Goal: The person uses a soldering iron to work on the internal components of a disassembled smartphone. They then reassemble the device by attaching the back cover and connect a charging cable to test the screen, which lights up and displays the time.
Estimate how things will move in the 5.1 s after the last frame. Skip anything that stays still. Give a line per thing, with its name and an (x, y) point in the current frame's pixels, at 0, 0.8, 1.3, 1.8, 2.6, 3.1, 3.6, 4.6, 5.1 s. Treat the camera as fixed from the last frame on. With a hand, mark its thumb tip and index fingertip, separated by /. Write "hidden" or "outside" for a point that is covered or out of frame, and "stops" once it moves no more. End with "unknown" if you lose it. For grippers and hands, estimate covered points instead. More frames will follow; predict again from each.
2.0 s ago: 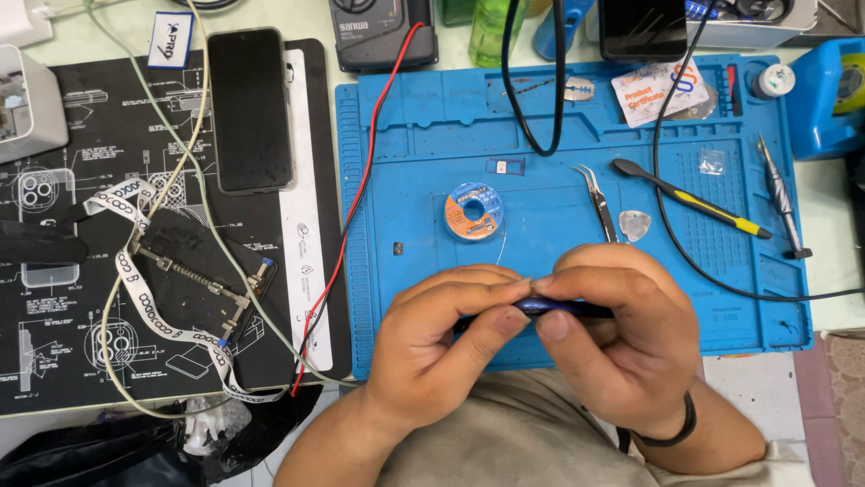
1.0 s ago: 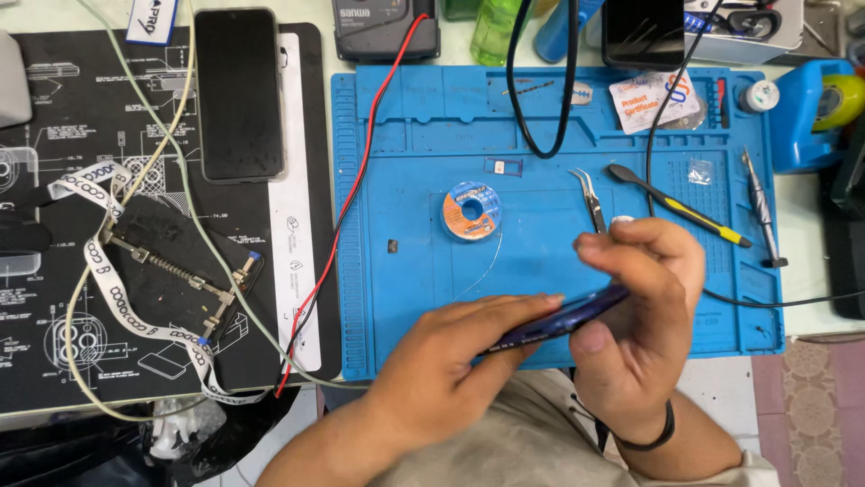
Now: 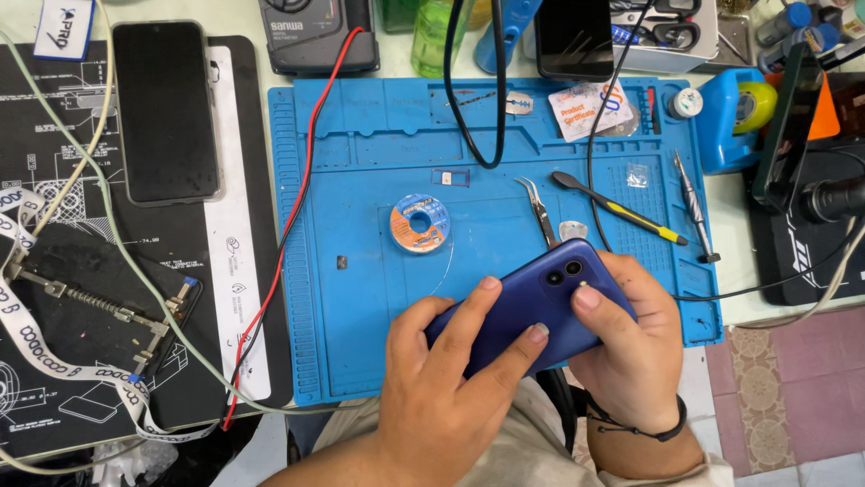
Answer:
blue smartphone: (530, 314) (521, 299) (508, 281) (503, 287) (469, 270) (365, 257) (357, 262) (412, 293) (431, 313)
left hand: (507, 362)/(540, 330) (537, 396)/(515, 289) (513, 405)/(495, 282) (505, 407)/(501, 292) (482, 333)/(476, 274) (365, 266)/(350, 235) (381, 267)/(340, 239) (410, 295)/(408, 262) (440, 322)/(423, 277)
right hand: (586, 292)/(572, 252) (534, 311)/(546, 195) (504, 352)/(515, 206) (501, 364)/(496, 223) (481, 332)/(516, 205) (472, 335)/(458, 282) (462, 341)/(453, 291) (446, 365)/(495, 356) (456, 339)/(510, 352)

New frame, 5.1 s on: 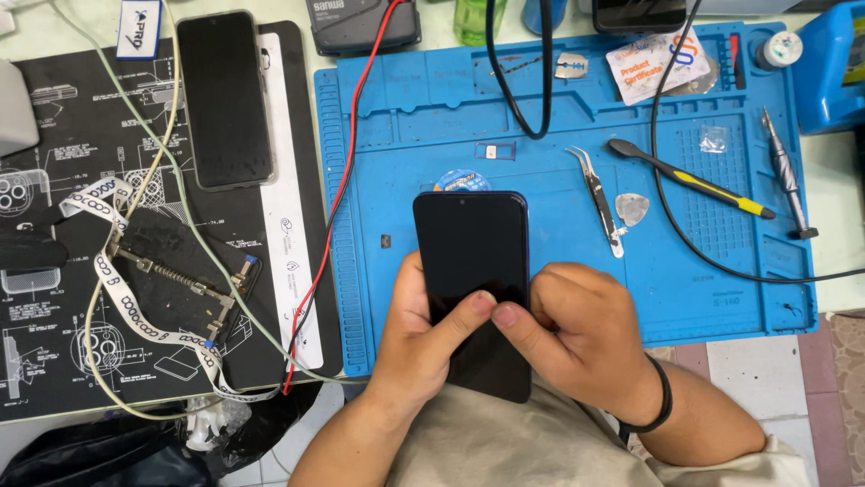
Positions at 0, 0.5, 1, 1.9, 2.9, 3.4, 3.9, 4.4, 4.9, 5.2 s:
blue smartphone: (474, 287) (493, 319) (450, 282) (450, 282) (430, 268) (445, 273) (420, 265) (452, 308) (519, 334) (495, 334)
left hand: (483, 296)/(467, 251) (498, 328)/(488, 279) (462, 295)/(441, 259) (467, 299)/(438, 259) (467, 287)/(419, 241) (474, 291)/(440, 243) (449, 275)/(414, 235) (409, 326)/(368, 283) (478, 343)/(477, 299) (462, 355)/(464, 312)
right hand: (499, 314)/(557, 331) (519, 281)/(578, 312) (505, 337)/(526, 290) (508, 326)/(524, 285) (477, 329)/(529, 339) (477, 319)/(524, 337) (469, 345)/(518, 353) (547, 327)/(570, 294) (502, 361)/(513, 309) (500, 346)/(510, 311)

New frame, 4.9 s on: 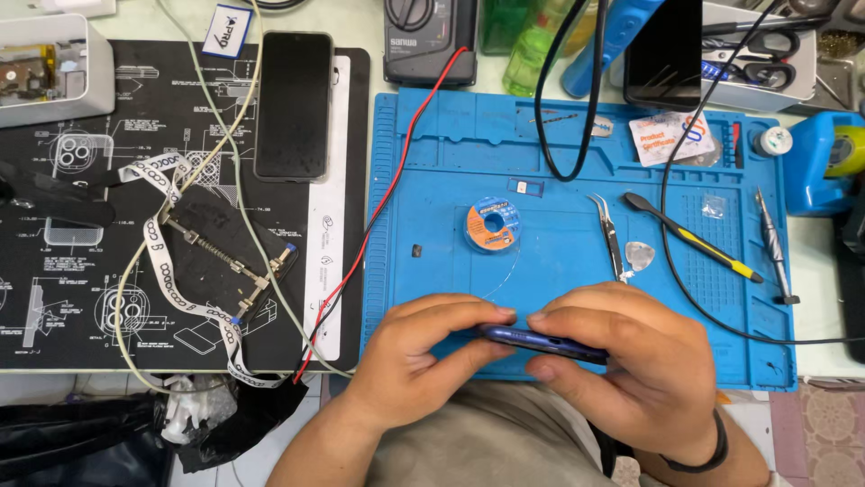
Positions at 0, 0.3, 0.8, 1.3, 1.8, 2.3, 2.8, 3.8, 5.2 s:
blue smartphone: (543, 344) (524, 339) (523, 334) (547, 335) (510, 320) (509, 325) (523, 332) (491, 314) (446, 283)
left hand: (502, 352)/(507, 311) (493, 355)/(499, 315) (487, 341)/(495, 313) (546, 354)/(551, 321) (500, 339)/(491, 294) (517, 353)/(519, 300) (525, 349)/(535, 313) (488, 301)/(484, 259) (444, 264)/(437, 230)
right hand: (527, 366)/(544, 316) (525, 353)/(540, 319) (560, 350)/(567, 310) (560, 342)/(574, 316) (519, 348)/(547, 333) (542, 336)/(563, 307) (536, 341)/(556, 320) (505, 333)/(565, 352) (481, 352)/(536, 368)

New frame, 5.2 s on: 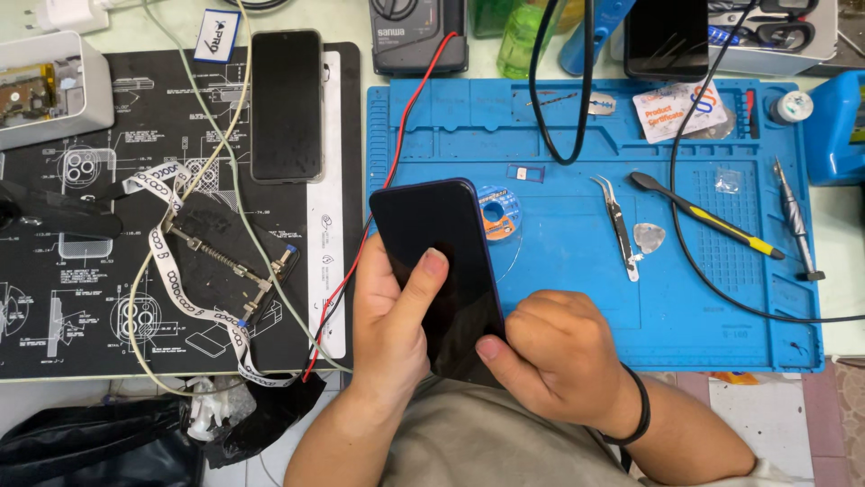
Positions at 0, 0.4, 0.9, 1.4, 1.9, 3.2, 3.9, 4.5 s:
blue smartphone: (439, 275) (408, 250) (422, 254) (414, 251) (419, 244) (513, 292) (469, 267) (504, 286)
left hand: (436, 255)/(427, 221) (378, 232)/(383, 209) (396, 228)/(400, 200) (482, 293)/(393, 192) (460, 266)/(396, 184) (501, 296)/(508, 270) (476, 298)/(472, 251) (497, 320)/(493, 252)
right hand: (479, 344)/(536, 357) (471, 354)/(529, 362) (478, 363)/(537, 368) (493, 354)/(536, 365) (474, 371)/(513, 332) (512, 303)/(536, 275) (553, 290)/(533, 254) (565, 294)/(562, 290)

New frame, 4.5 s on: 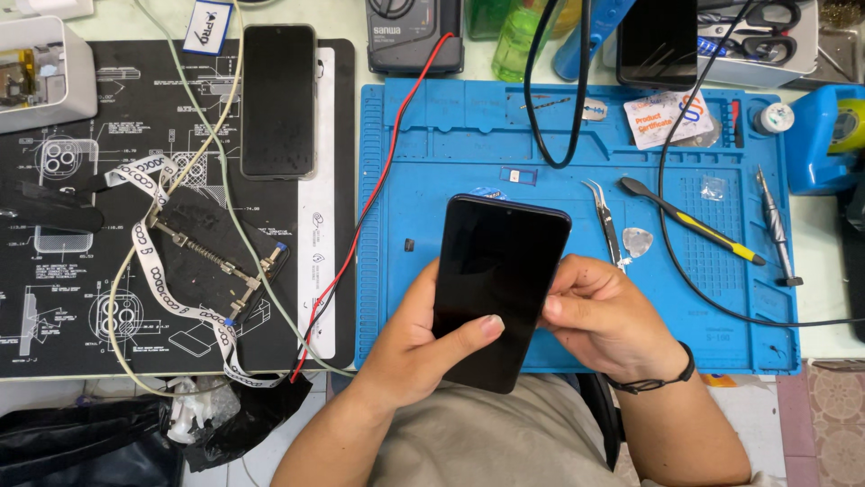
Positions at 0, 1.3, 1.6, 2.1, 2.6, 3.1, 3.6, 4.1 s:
blue smartphone: (497, 291) (458, 270) (383, 251) (380, 260) (382, 261) (387, 265) (379, 271) (372, 257)
blue SIM card tray: (519, 176) (519, 176) (519, 176) (517, 173) (514, 170) (501, 170) (508, 180) (538, 206)
left hand: (491, 324)/(488, 256) (471, 303)/(454, 251) (401, 279)/(362, 224) (397, 283)/(361, 228) (399, 283)/(369, 232) (403, 284)/(374, 229) (395, 293)/(365, 228) (395, 286)/(359, 233)
right hand: (557, 300)/(554, 295) (521, 320)/(508, 283) (550, 229)/(541, 215) (535, 198)/(516, 169) (540, 210)/(517, 170) (514, 185)/(512, 174) (515, 183)/(516, 165) (559, 212)/(558, 202)

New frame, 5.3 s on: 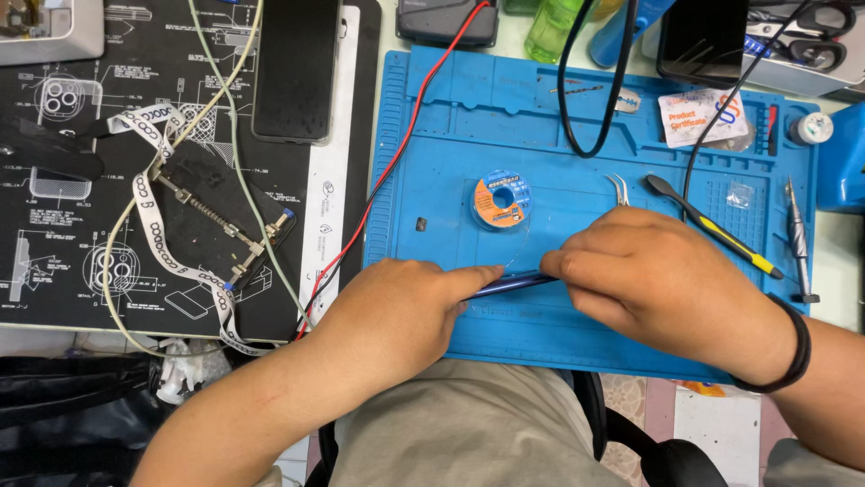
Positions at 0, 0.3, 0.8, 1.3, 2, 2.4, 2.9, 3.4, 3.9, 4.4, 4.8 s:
blue smartphone: (514, 283) (499, 283) (488, 294) (490, 290) (478, 278) (526, 300) (439, 256) (433, 241) (446, 256) stops
pale green charging cable: (270, 250) (270, 250) (270, 250) (270, 250) (270, 250) (270, 250) (230, 265) (252, 267) (267, 261) stops
left hand: (467, 303)/(499, 278) (454, 301)/(496, 274) (452, 313)/(497, 279) (457, 314)/(491, 288) (451, 311)/(485, 272) (489, 340)/(495, 296) (454, 297)/(431, 229) (447, 276)/(425, 215) (414, 248)/(479, 217) (394, 244)/(465, 207) (392, 245)/(470, 209)
right hand: (570, 293)/(546, 267) (569, 307)/(541, 278) (563, 313)/(528, 283) (565, 303)/(526, 280) (556, 307)/(554, 230) (602, 456)/(594, 449) (579, 355)/(588, 339) (592, 410)/(590, 386) (585, 434)/(553, 413) (510, 373)/(510, 345) (524, 363)/(492, 365)

